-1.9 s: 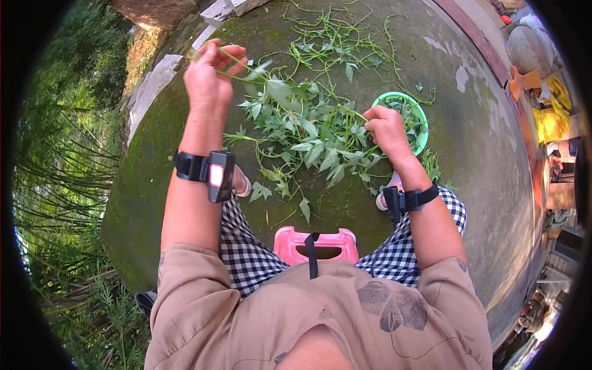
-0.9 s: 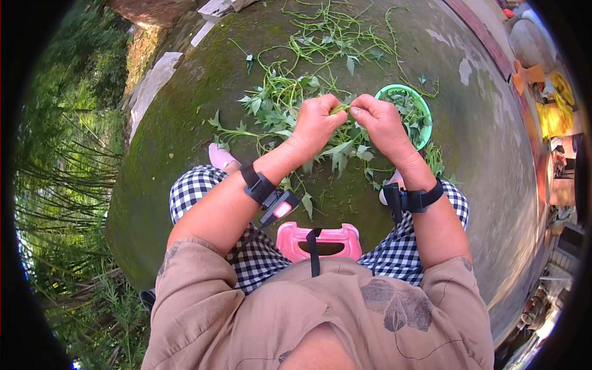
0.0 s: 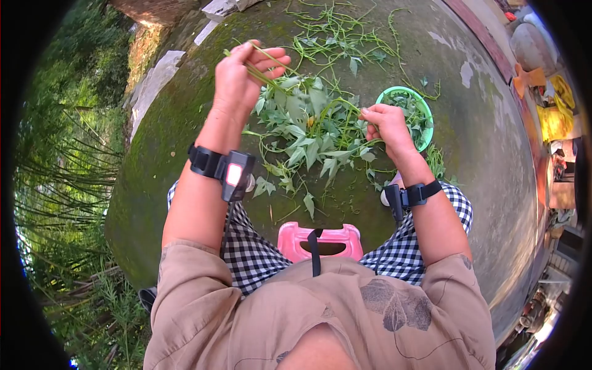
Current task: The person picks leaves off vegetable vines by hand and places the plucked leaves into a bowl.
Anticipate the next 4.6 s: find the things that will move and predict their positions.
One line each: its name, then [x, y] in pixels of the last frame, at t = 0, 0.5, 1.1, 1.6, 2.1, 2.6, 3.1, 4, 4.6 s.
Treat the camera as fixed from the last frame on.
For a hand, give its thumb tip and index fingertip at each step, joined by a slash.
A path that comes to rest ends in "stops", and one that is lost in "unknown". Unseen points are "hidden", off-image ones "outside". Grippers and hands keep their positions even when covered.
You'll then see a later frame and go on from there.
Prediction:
long leafy vine: [356, 112] [351, 111] [361, 110] [353, 106] [355, 104] [357, 107] [360, 106] [359, 111] [347, 130]
bunch of leaves with stalks: [287, 91] [315, 133] [319, 129] [305, 119] [302, 119] [286, 117] [307, 111] [290, 110] [304, 148]
left hand: [248, 43]/[261, 42] [334, 107]/[337, 106] [352, 110]/[349, 110] [345, 105]/[345, 113] [348, 107]/[349, 115] [351, 105]/[352, 109] [355, 110]/[352, 108] [279, 58]/[283, 59] [337, 121]/[341, 123]
right hand: [364, 110]/[361, 118] [363, 109]/[359, 115] [369, 109]/[366, 108] [357, 106]/[357, 108] [361, 103]/[361, 103] [363, 101]/[361, 111] [367, 100]/[365, 111] [373, 117]/[372, 121] [369, 131]/[365, 133]

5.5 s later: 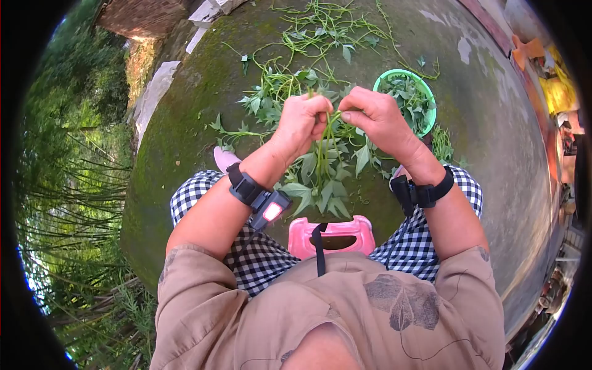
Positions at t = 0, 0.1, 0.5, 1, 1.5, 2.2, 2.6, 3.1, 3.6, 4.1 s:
long leafy vine: [333, 122] [331, 121] [334, 118] [345, 108] [344, 91] [342, 99] [334, 93] [349, 87] [330, 115] [335, 115]
bunch of leaves with stalks: [313, 153] [309, 148] [297, 129] [223, 86] [279, 110] [285, 106] [278, 92] [260, 91] [268, 135] [293, 145]
left hand: [327, 103]/[329, 109] [318, 94]/[322, 101] [292, 73]/[302, 76] [194, 48]/[205, 47] [323, 98]/[321, 95] [333, 101]/[326, 101] [316, 84]/[316, 89] [220, 51]/[231, 48] [307, 110]/[310, 107] [327, 117]/[330, 121]
right hand: [347, 115]/[348, 109] [346, 119]/[346, 111] [353, 112]/[351, 109] [366, 101]/[365, 102] [354, 93]/[352, 96] [345, 101]/[344, 106] [345, 96]/[343, 100] [370, 93]/[366, 96] [353, 108]/[353, 111] [351, 112]/[350, 108]

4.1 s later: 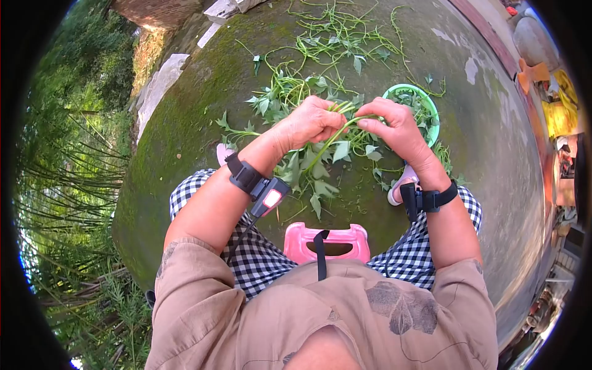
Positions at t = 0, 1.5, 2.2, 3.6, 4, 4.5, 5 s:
long leafy vine: [350, 123] [370, 93] [363, 111] [367, 102] [376, 111] [373, 141] [389, 169]
bunch of leaves with stalks: [305, 148] [254, 92] [292, 98] [314, 131] [321, 153] [295, 126] [338, 144]
left hand: [341, 124]/[344, 128] [270, 58]/[273, 59] [332, 111]/[330, 103] [338, 112]/[341, 115] [347, 130]/[352, 137] [335, 139]/[326, 134] [363, 153]/[357, 147]
right hand: [366, 121]/[365, 117] [391, 109]/[390, 112] [371, 115]/[373, 119] [395, 109]/[394, 114] [400, 111]/[402, 116] [389, 142]/[391, 141] [407, 177]/[413, 175]

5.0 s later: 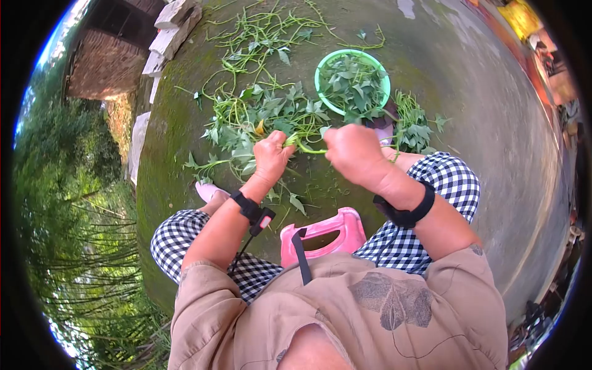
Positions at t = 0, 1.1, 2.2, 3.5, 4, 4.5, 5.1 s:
long leafy vine: [316, 151] [420, 77] [218, 149] [251, 142] [287, 91] [283, 95] [269, 112]
bunch of leaves with stalks: [264, 148] [281, 133] [228, 175] [214, 157] [232, 162] [228, 172] [229, 171]
left hand: [292, 145]/[283, 142] [311, 115]/[314, 115] [198, 122]/[206, 123] [187, 131]/[188, 133] [210, 126]/[214, 126] [214, 129]/[218, 130] [227, 129]/[227, 129]
right hand: [329, 153]/[336, 147] [425, 58]/[417, 61] [235, 159]/[221, 135] [245, 121]/[247, 135] [296, 63]/[279, 81] [285, 75]/[277, 83] [266, 104]/[263, 113]

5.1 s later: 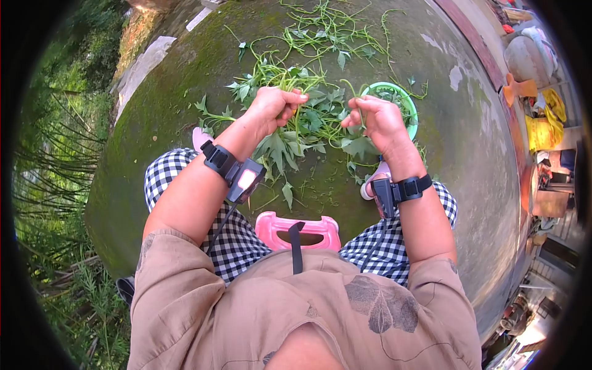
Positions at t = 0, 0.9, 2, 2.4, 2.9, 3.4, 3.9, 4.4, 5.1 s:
long leafy vine: [357, 106] [354, 19] hidden hidden hidden hidden hidden hidden hidden
bunch of leaves with stalks: [280, 134] [287, 126] [287, 118] [297, 158] [285, 126] [293, 132] [299, 124] stops
small leafy sprig: hidden hidden [372, 110] [349, 144] [368, 67] [322, 96] [323, 103] [390, 111] [396, 123]
left hand: [306, 96]/[300, 95] [287, 75]/[303, 81] [283, 63]/[291, 69] [311, 108]/[316, 115] [292, 79]/[303, 86] [307, 77]/[314, 87] [308, 82]/[313, 78] [317, 99]/[315, 93] [328, 118]/[325, 122]
right hand: [359, 99]/[351, 104] [368, 54]/[363, 53] [363, 80]/[354, 75] [322, 128]/[323, 128] [370, 43]/[367, 38] [332, 68]/[318, 60] [338, 80]/[325, 73] [341, 88]/[335, 84] [341, 115]/[341, 115]

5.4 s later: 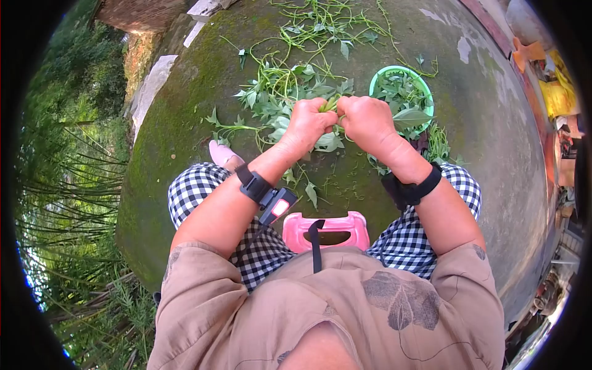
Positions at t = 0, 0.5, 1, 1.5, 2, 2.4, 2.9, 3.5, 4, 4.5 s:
bunch of leaves with stalks: [301, 125] [307, 133] [291, 135] [295, 142] [306, 146] [311, 143] [324, 147] [317, 147] [295, 129] [308, 135]
small leafy sprig: [405, 117] [375, 120] [371, 116] [369, 119] [367, 125] [406, 112] [417, 116] [437, 125] hidden hidden
left hand: [335, 115]/[334, 120] [306, 86]/[312, 90] [313, 100]/[317, 100] [321, 109]/[316, 118] [333, 113]/[326, 120] [328, 114]/[321, 119] [327, 104]/[325, 108] [327, 114]/[329, 112] [336, 134]/[332, 133] [332, 100]/[330, 105]
right hand: [344, 116]/[345, 114] [338, 113]/[342, 108] [337, 113]/[338, 108] [334, 117]/[335, 111] [342, 113]/[343, 112] [399, 89]/[401, 89] [419, 87]/[413, 83] [397, 108]/[398, 105] [419, 86]/[410, 76] [349, 103]/[339, 103]

